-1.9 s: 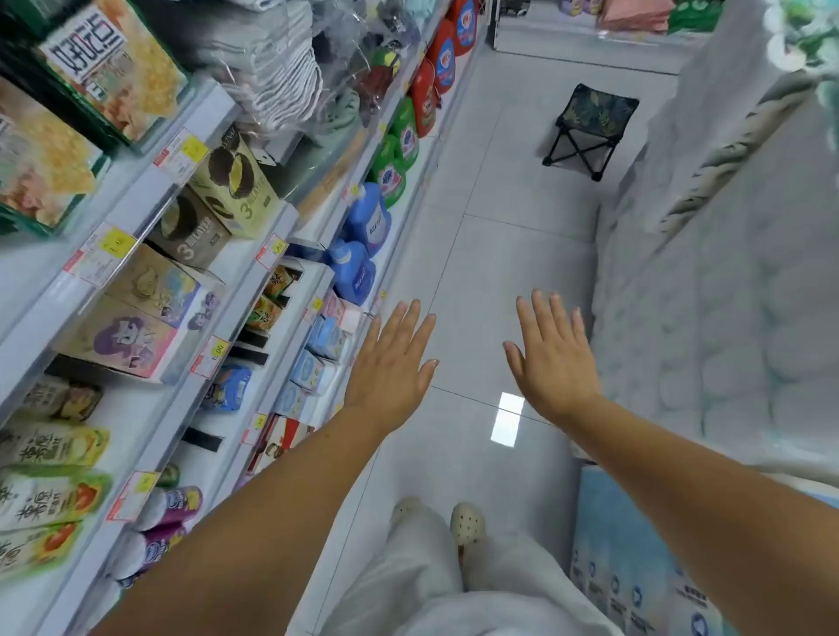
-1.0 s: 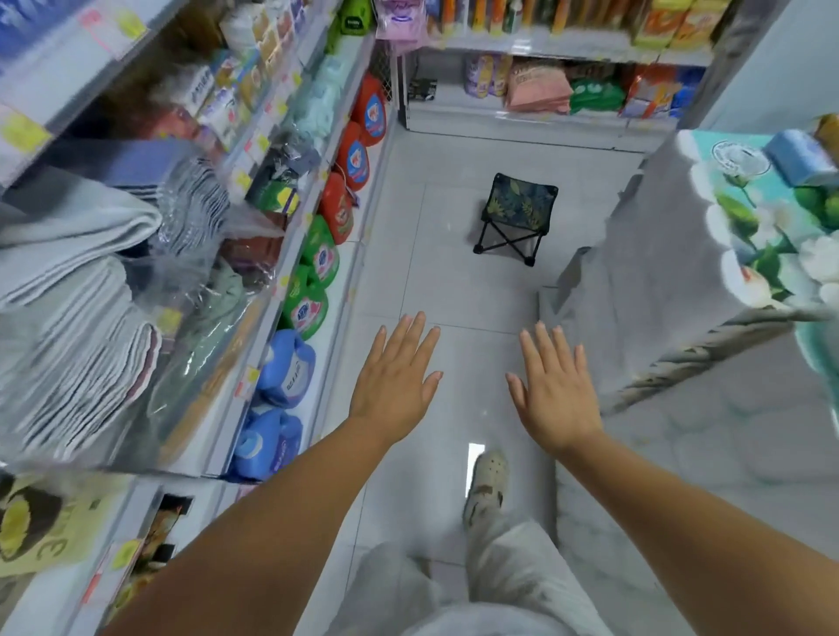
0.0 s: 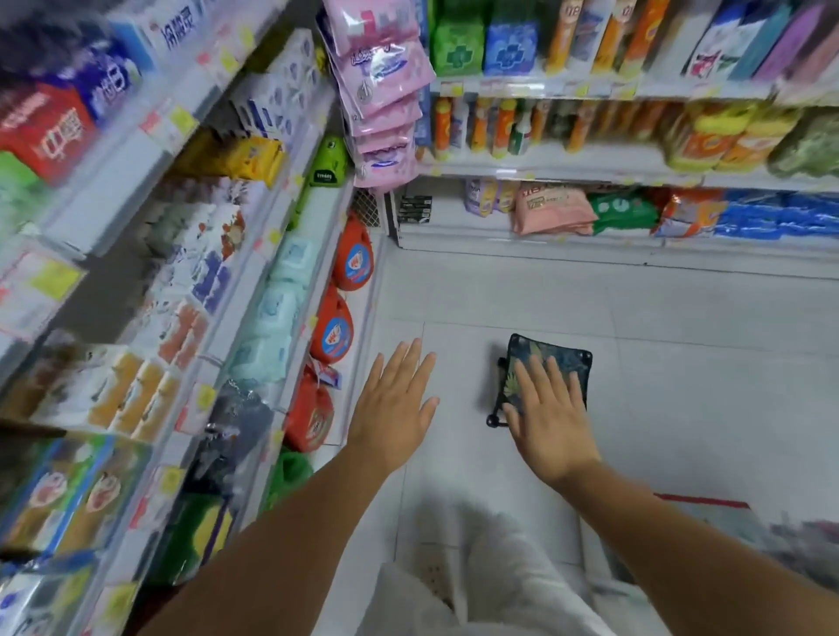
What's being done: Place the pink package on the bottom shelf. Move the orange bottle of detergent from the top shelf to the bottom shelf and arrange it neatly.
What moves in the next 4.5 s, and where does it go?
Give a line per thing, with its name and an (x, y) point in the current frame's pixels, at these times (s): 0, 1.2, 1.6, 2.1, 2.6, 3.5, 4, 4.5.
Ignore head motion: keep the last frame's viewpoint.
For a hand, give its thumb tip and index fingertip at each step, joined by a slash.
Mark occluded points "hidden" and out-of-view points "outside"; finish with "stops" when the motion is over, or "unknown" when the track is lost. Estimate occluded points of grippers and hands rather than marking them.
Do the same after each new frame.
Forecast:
left hand: (434, 396)/(428, 350) (513, 99)/(519, 74) (557, 98)/(557, 82) (571, 150)/(570, 137) (557, 172)/(558, 156) (582, 124)/(581, 105) (576, 97)/(575, 75) (578, 92)/(578, 72)
right hand: (508, 402)/(521, 364) (550, 113)/(567, 96) (596, 98)/(603, 90) (598, 137)/(600, 144) (578, 170)/(583, 161) (605, 120)/(611, 108) (626, 56)/(654, 31) (633, 49)/(669, 21)

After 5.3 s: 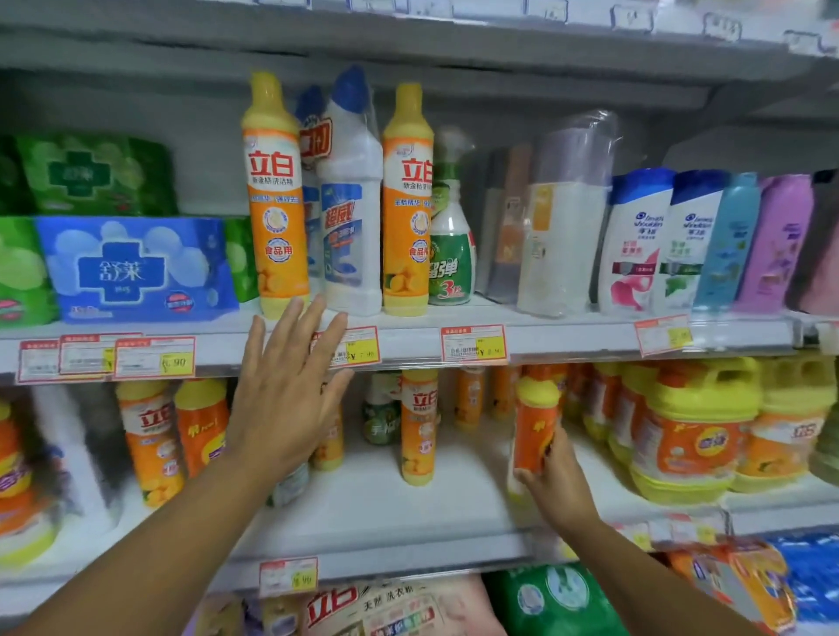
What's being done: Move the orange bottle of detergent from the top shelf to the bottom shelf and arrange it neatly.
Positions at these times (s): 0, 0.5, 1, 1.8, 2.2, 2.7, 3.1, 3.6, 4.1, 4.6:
orange detergent bottle with red cap: (535, 430) (538, 422) (506, 435) stops
yellow-capped orange dish soap bottle: (408, 201) (408, 201) (406, 204) (479, 445) (476, 430) (421, 437) stops
yellow-capped orange dish soap bottle: (275, 197) (275, 197) (275, 197) (275, 197) (275, 197) (275, 197) (276, 201) (287, 150) (397, 444) (419, 437)
left hand: (347, 365)/(338, 312) (348, 368)/(338, 315) (340, 359)/(332, 305) (337, 361)/(330, 308) (340, 361)/(329, 309) (302, 363)/(300, 308) (240, 365)/(240, 308) stops
right hand: (517, 472)/(536, 421) (524, 465)/(554, 434) (384, 233)/(414, 203) (459, 495)/(471, 446) (456, 455)/(479, 430) (442, 423)/(448, 397) (250, 246)/(281, 206) (238, 225)/(274, 172) (380, 498)/(394, 441) (394, 474)/(423, 439)

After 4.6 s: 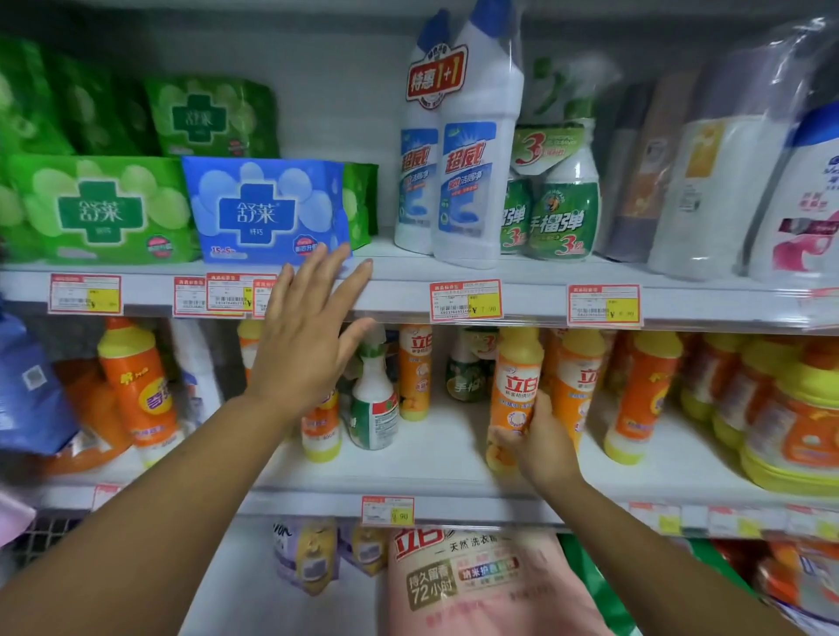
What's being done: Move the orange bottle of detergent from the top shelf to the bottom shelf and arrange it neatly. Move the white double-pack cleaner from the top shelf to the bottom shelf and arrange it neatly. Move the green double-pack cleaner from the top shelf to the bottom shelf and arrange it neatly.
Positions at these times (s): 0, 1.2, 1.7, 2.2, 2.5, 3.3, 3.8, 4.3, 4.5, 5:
white double-pack toilet cleaner: (459, 138) (453, 137) (523, 121) (479, 391) (454, 431) (454, 401) stops
green double-pack spray cleaner: (552, 168) (552, 168) (552, 168) (552, 168) (552, 168) (552, 168) (552, 168) (540, 170) (533, 168) (497, 130)
left hand: (368, 315)/(362, 261) (370, 316)/(365, 262) (378, 315)/(365, 250) (433, 457)/(418, 390) (410, 469)/(397, 413) (408, 437)/(403, 392) (386, 321)/(379, 271) (393, 295)/(388, 248) (391, 295)/(386, 248) (404, 307)/(355, 208)
right hand: (490, 431)/(518, 400) (450, 194)/(481, 160) (533, 156)/(560, 139) (509, 479)/(525, 407) (469, 493)/(488, 449) (462, 437)/(485, 412) (562, 329)/(560, 320) (534, 211)/(584, 185) (527, 214)/(582, 190) (506, 237)/(563, 126)

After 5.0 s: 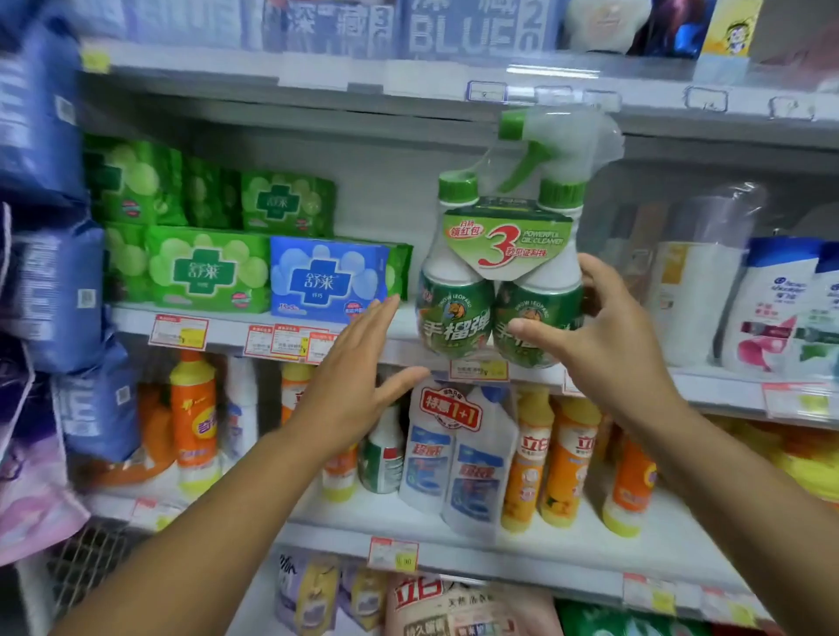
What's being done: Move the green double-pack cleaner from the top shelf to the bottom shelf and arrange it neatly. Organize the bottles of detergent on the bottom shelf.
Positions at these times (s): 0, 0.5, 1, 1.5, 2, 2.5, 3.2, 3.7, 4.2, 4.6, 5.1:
orange detergent bottle with red cap: (633, 479) (633, 479) (633, 479) (633, 479) (633, 479) (633, 479) (633, 479) (673, 458) (667, 448) stops
green double-pack spray cleaner: (505, 256) (334, 460) (288, 447) (287, 445) (295, 445) (286, 448) (332, 460) stops
left hand: (430, 368)/(400, 291) (317, 515)/(297, 436) (268, 488)/(264, 427) (267, 479)/(247, 422) (275, 479)/(261, 421) (289, 477)/(267, 445) (526, 555)/(515, 532) (525, 547)/(523, 538) (518, 548)/(515, 540) stops
right hand: (509, 324)/(552, 253) (327, 520)/(357, 451) (282, 489)/(321, 435) (285, 479)/(319, 430) (293, 482)/(328, 432) (380, 494)/(393, 460) (625, 509)/(664, 488) (635, 496)/(665, 480) (639, 483)/(670, 466) (638, 481)/(674, 470) (624, 483)/(653, 457)

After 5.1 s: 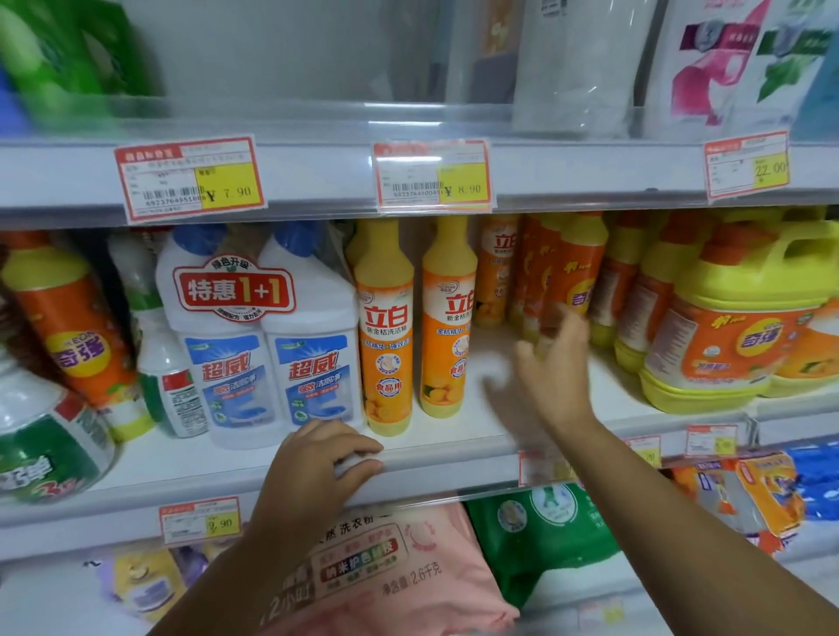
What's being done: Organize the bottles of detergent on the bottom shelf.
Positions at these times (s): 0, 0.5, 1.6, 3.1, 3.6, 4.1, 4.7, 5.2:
yellow-capped orange dish soap bottle: (447, 319) (485, 304) (507, 280) (500, 273) stops
yellow-capped orange dish soap bottle: (385, 328) (385, 328) (385, 328) (532, 307) (528, 293) stops
yellow-capped orange dish soap bottle: hidden hidden hidden (375, 310) (375, 310) (375, 310) (404, 303) (462, 289)
left hand: (383, 460)/(383, 447) (382, 458)/(382, 445) (383, 457)/(382, 447) (377, 461)/(373, 444) (376, 461)/(373, 447) (373, 462)/(370, 449) (341, 465)/(336, 456) (342, 464)/(336, 454)
right hand: (519, 343)/(553, 303) (465, 359)/(490, 330) (488, 323)/(519, 303) (496, 373)/(531, 343) (504, 354)/(532, 329) (452, 358)/(478, 342) (385, 364)/(414, 326) (444, 343)/(473, 313)

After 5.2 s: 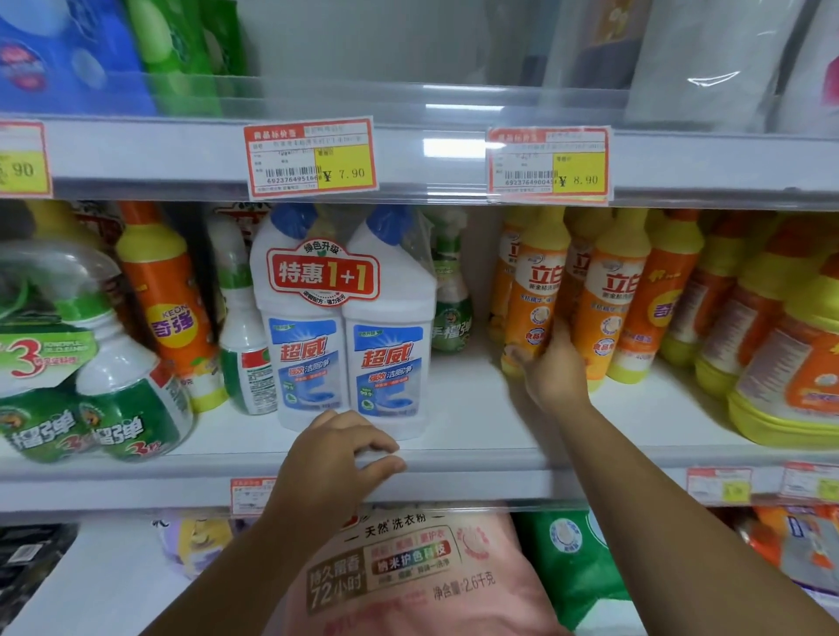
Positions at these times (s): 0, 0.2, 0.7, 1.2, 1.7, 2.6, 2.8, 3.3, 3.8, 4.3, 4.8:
yellow-capped orange dish soap bottle: (535, 291) (535, 287) (528, 287) (520, 283) stops
yellow-capped orange dish soap bottle: hidden hidden hidden hidden hidden (310, 293) (310, 293) (343, 309) (566, 330) (543, 305) (539, 303)
white double-pack toilet cleaner: (345, 321) (345, 321) (345, 321) (345, 321) (362, 327) (432, 303) stops
left hand: (405, 457)/(399, 447) (404, 457)/(399, 444) (404, 457)/(400, 443) (391, 460)/(388, 447) (326, 452)/(325, 441) (273, 445)/(271, 428) (260, 443)/(256, 428) (252, 454)/(252, 435) (380, 454)/(377, 438) (385, 451)/(382, 435) (370, 456)/(369, 436)
right hand: (508, 346)/(540, 318) (509, 339)/(541, 314) (502, 338)/(536, 314) (478, 385)/(500, 351) (392, 391)/(404, 359) (446, 325)/(475, 317) (308, 351)/(338, 311) (321, 365)/(351, 332) (527, 393)/(559, 357) (509, 357)/(547, 337) (508, 354)/(547, 337)

